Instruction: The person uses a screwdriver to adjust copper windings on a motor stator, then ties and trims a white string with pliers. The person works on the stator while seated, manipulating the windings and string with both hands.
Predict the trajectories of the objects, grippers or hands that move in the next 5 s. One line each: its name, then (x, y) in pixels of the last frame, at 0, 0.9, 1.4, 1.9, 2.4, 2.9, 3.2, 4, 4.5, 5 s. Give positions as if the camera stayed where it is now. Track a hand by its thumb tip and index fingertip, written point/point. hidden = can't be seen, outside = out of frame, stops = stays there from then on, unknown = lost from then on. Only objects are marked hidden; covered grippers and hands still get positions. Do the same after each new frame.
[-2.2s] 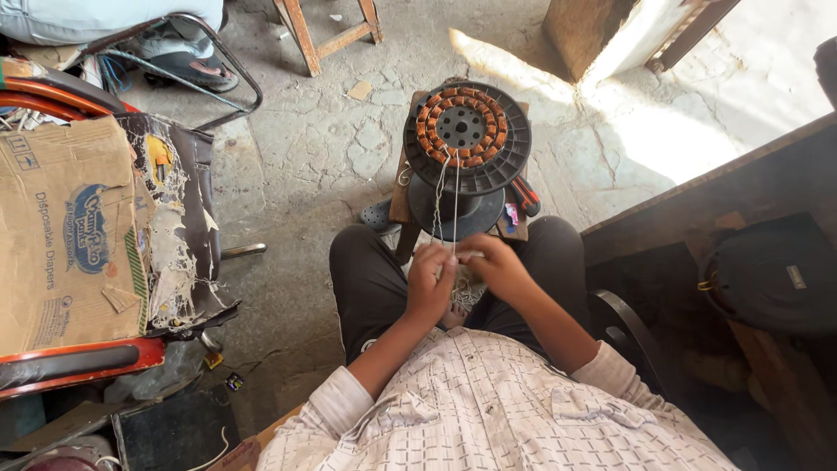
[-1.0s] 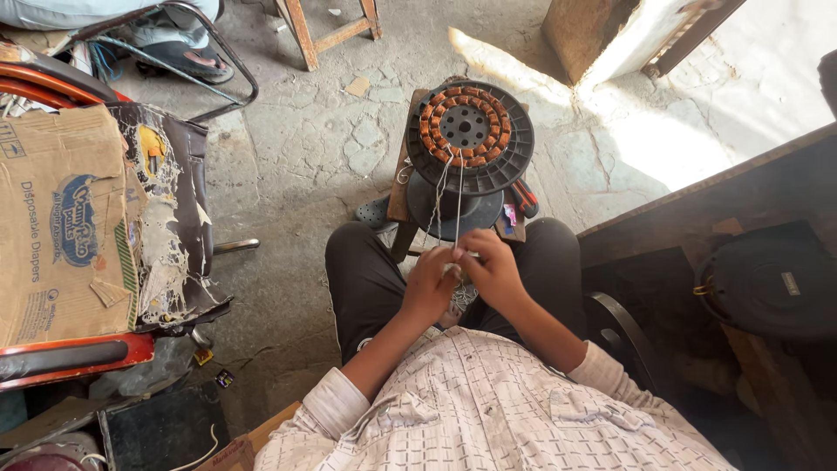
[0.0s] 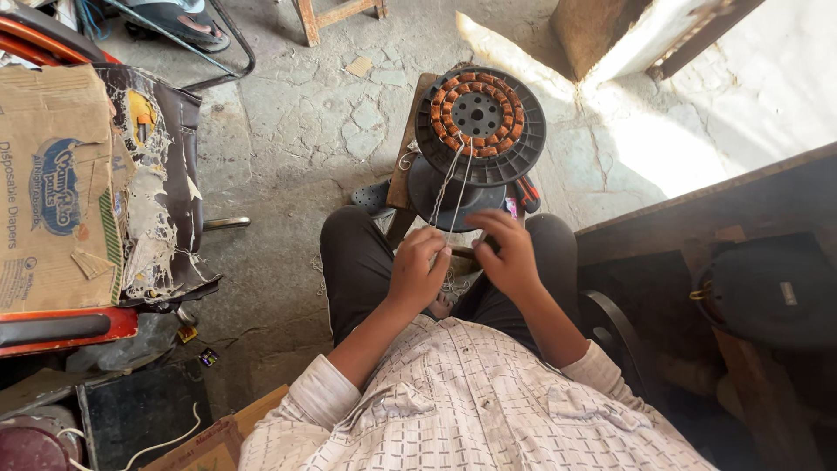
left hand: (452, 249)/(448, 250) (443, 248)/(448, 248) (455, 268)/(454, 264) (458, 258)/(452, 262) (455, 254)/(454, 244) (449, 252)/(458, 248) (457, 265)/(455, 266) (458, 259)/(458, 258) (444, 255)/(451, 242) (459, 267)/(455, 270)
right hand: (469, 247)/(462, 233) (452, 271)/(453, 273) (458, 254)/(455, 266) (460, 265)/(453, 245) (452, 274)/(450, 270) (457, 257)/(452, 263) (465, 251)/(461, 245) (461, 262)/(451, 243) (450, 256)/(450, 270) (464, 253)/(455, 242)

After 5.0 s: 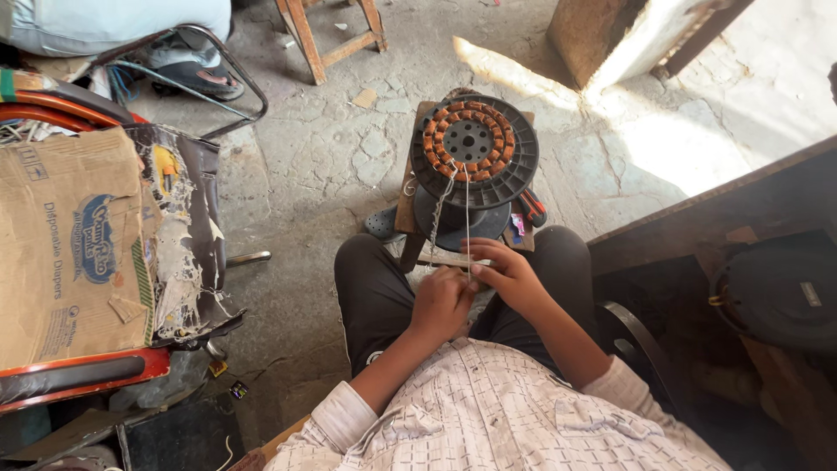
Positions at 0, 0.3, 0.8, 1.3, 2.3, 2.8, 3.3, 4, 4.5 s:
left hand: (473, 286)/(469, 289) (466, 285)/(467, 273) (468, 283)/(469, 288) (466, 279)/(464, 277) (469, 279)/(464, 279) (460, 268)/(466, 262) (461, 274)/(468, 278) (460, 285)/(462, 283) (461, 281)/(460, 279)
right hand: (477, 272)/(467, 262) (473, 288)/(470, 291) (477, 268)/(470, 270) (472, 263)/(470, 264) (475, 268)/(465, 258) (464, 304)/(470, 302) (469, 264)/(465, 269) (462, 269)/(461, 277) (460, 292)/(459, 286)

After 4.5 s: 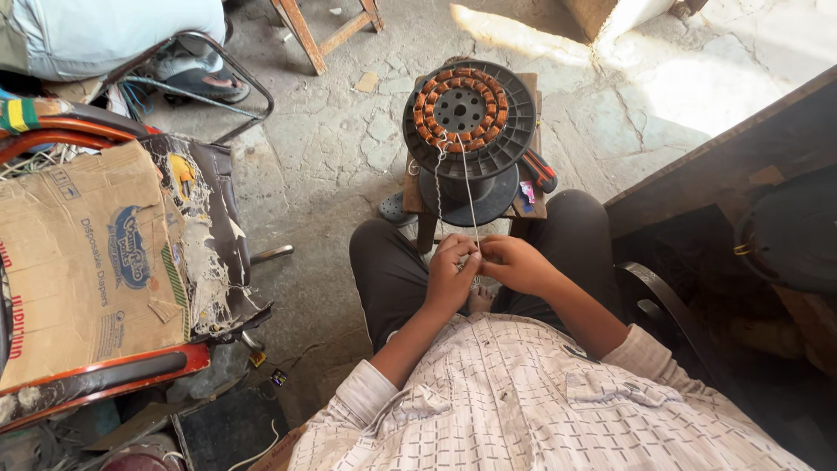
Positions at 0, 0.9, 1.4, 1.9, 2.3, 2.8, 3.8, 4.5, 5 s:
white string: (469, 199) (435, 195) (440, 213) (441, 131) (435, 212) (435, 209) (437, 115) (458, 112) (448, 121)
metal hand tool with red and black handle: (538, 170) (538, 170) (538, 170) (538, 170) (538, 170) (539, 160) (489, 141) (506, 145) (521, 188)
left hand: (476, 255)/(476, 254) (478, 277)/(472, 268) (449, 133)/(435, 119) (446, 115)/(427, 121) (438, 116)/(431, 119) (439, 102)/(431, 113) (433, 109)/(427, 115) (444, 105)/(443, 111) (437, 109)/(436, 114)
right hand: (477, 267)/(477, 261) (498, 278)/(496, 258) (497, 250)/(500, 224) (532, 203)/(541, 190) (533, 168)/(555, 140) (532, 164)/(547, 133) (520, 183)/(531, 141) (533, 168)/(513, 165) (523, 212)/(512, 182)

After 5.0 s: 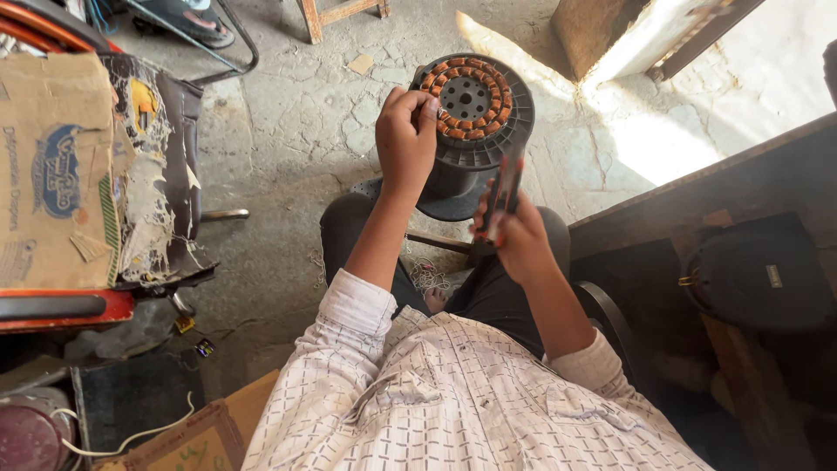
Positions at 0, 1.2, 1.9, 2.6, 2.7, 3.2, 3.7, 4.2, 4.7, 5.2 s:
white string: (439, 115) (420, 118) (425, 123) (431, 120) (435, 121) (441, 118) (409, 199) (438, 115) (434, 122) (407, 210)
metal hand tool with red and black handle: (502, 190) (511, 201) (539, 186) (551, 196) (557, 198) (494, 147) (486, 141) (473, 157) (460, 165) (444, 146)
small pink wrapper: (503, 199) (503, 199) (503, 199) (621, 183) (616, 181) (594, 170) stops
left hand: (435, 98)/(433, 103) (410, 105)/(410, 112) (418, 106)/(416, 114) (423, 105)/(422, 114) (425, 105)/(424, 114) (438, 102)/(432, 109) (440, 105)/(432, 107) (436, 101)/(432, 109) (435, 104)/(429, 113) (424, 107)/(420, 116)
right hand: (496, 217)/(491, 187) (519, 203)/(507, 212) (541, 188)/(552, 192) (552, 213)/(551, 210) (554, 210)/(550, 204) (500, 167)/(501, 174) (494, 164)/(497, 157) (488, 199)/(487, 147) (460, 212)/(473, 152) (441, 196)/(461, 134)

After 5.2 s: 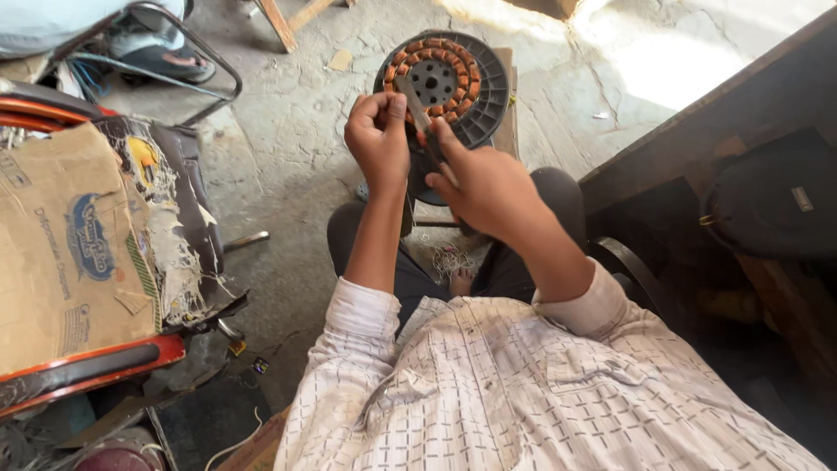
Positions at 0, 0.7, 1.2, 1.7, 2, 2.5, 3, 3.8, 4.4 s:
white string: (409, 203) hidden hidden hidden hidden (428, 215) (409, 218) hidden hidden
metal hand tool with red and black handle: (426, 135) (426, 136) (439, 149) (432, 147) (433, 135) (439, 142) (433, 140) (445, 138) (444, 139)
left hand: (402, 96)/(401, 106) (403, 96)/(400, 105) (409, 100)/(406, 107) (410, 101)/(408, 107) (405, 96)/(407, 110) (411, 98)/(412, 110) (416, 92)/(410, 99) (417, 91)/(414, 98) (418, 93)/(417, 99)
right hand: (435, 185)/(442, 117) (436, 181)/(439, 115) (445, 195)/(448, 133) (444, 190)/(447, 122) (448, 186)/(451, 121) (440, 189)/(449, 122) (441, 190)/(445, 115) (467, 195)/(459, 127) (466, 188)/(457, 117)

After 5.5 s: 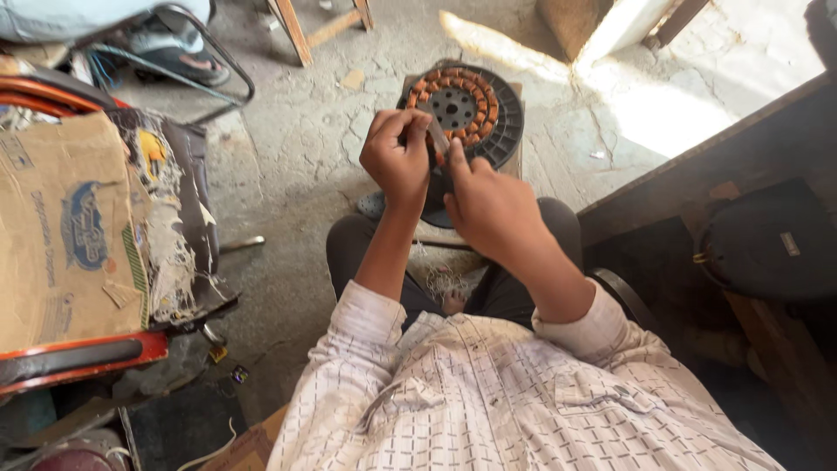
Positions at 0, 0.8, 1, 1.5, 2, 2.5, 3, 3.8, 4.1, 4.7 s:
white string: (421, 242) (417, 224) (416, 220) (413, 210) (421, 177) (429, 137) (427, 133) (415, 205) (415, 213) (418, 222)
metal hand tool with red and black handle: (441, 152) (453, 162) (444, 147) (451, 164) (444, 151) (590, 153) (470, 158) (449, 151) stops
left hand: (429, 114)/(419, 119) (444, 115)/(438, 115) (441, 114)/(432, 114) (427, 106)/(419, 114) (428, 106)/(419, 115) (429, 143)/(418, 150) (430, 136)/(424, 146) (440, 100)/(434, 103) (424, 106)/(419, 110) (417, 107)/(411, 117)
right hand: (454, 201)/(460, 143) (461, 208)/(464, 146) (453, 197)/(460, 137) (456, 210)/(460, 153) (453, 198)/(455, 140) (563, 173)/(595, 127) (490, 196)/(481, 151) (462, 184)/(462, 141) (455, 187)/(455, 140) (451, 195)/(452, 151)

